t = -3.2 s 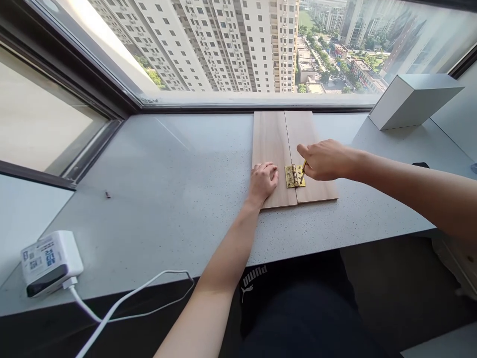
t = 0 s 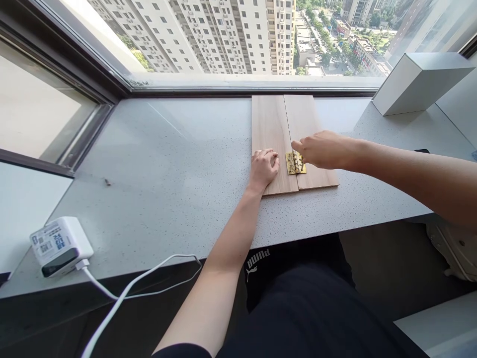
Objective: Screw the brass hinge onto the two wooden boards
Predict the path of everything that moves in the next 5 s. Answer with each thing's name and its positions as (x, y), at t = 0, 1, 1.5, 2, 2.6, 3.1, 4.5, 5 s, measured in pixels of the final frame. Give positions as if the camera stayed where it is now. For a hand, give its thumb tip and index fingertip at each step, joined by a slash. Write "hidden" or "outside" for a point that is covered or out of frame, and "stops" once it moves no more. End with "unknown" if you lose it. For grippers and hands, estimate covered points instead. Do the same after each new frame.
right hand: (307, 155)/(301, 152) (300, 162)/(307, 152) (296, 159)/(313, 158) (296, 159)/(314, 159) (300, 161)/(316, 157) (298, 161)/(317, 159) (314, 155)/(307, 152) (301, 163)/(309, 157)

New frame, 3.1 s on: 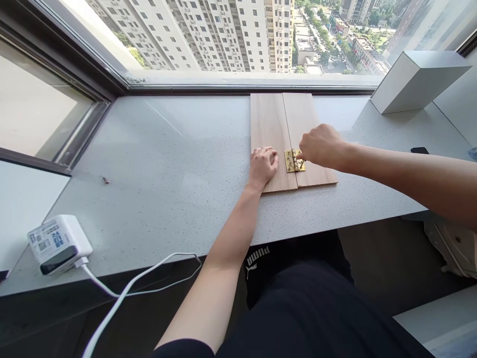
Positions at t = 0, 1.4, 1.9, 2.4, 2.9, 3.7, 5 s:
right hand: (297, 158)/(316, 157) (313, 152)/(306, 150) (300, 160)/(308, 154) (296, 157)/(310, 155) (291, 164)/(294, 156) (300, 160)/(306, 156) (298, 156)/(312, 155)

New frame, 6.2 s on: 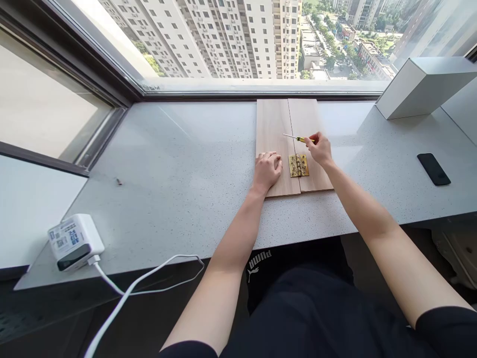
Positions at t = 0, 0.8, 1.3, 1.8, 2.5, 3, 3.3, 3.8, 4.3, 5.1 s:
yellow and black screwdriver: (300, 139) (294, 148) (281, 143) stops
left hand: (279, 161)/(281, 159) (280, 162)/(282, 159) (277, 161)/(279, 155) (283, 161)/(281, 148) (277, 161)/(265, 152) stops
right hand: (304, 138)/(308, 140) (298, 150)/(303, 151) (276, 146)/(280, 140) (314, 159)/(317, 152) (323, 181)/(335, 174) (328, 177)/(337, 164) (316, 170)/(332, 152) (309, 163)/(319, 146) unknown

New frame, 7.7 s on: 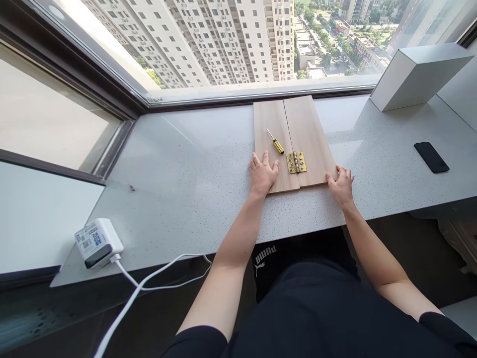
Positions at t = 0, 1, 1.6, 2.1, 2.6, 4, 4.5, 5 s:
yellow and black screwdriver: (277, 144) (277, 144) (277, 144) (277, 144) (277, 144) (305, 143) (308, 142) (318, 138)
two wooden boards joined by a brass hinge: (291, 142) (291, 143) (291, 143) (291, 143) (290, 143) (319, 142) (321, 140) (330, 136)
left hand: (276, 161)/(264, 152) (277, 160)/(264, 152) (277, 160)/(264, 152) (281, 191)/(261, 168) (282, 193)/(263, 172) (312, 193)/(298, 172) (313, 191)/(300, 170) (324, 186)/(312, 166)
right hand: (326, 172)/(333, 166) (329, 174)/(334, 166) (328, 173)/(332, 165) (315, 176)/(324, 163) (310, 181)/(316, 168) (348, 173)/(350, 164) (351, 170)/(353, 161) (361, 165)/(364, 157)

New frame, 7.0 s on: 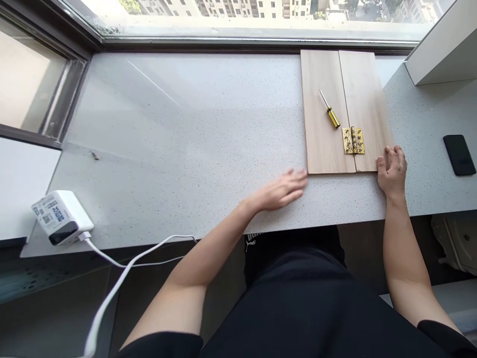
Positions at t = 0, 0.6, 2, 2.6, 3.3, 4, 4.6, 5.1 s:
yellow and black screwdriver: (331, 113) (331, 113) (331, 113) (331, 113) (329, 114) (322, 117) (303, 122) (298, 126)
two wooden boards joined by a brass hinge: (347, 111) (347, 111) (347, 111) (345, 115) (345, 113) (338, 117) (321, 122) (316, 125)
left hand: (303, 190)/(309, 187) (326, 260)/(328, 262) (291, 192)/(285, 175) (312, 140)/(304, 135) (318, 144)/(308, 135) (309, 148)/(300, 139) (290, 154)/(282, 144) (285, 157)/(277, 147)
right hand: (378, 157)/(383, 147) (376, 157)/(383, 146) (386, 169)/(388, 161) unknown

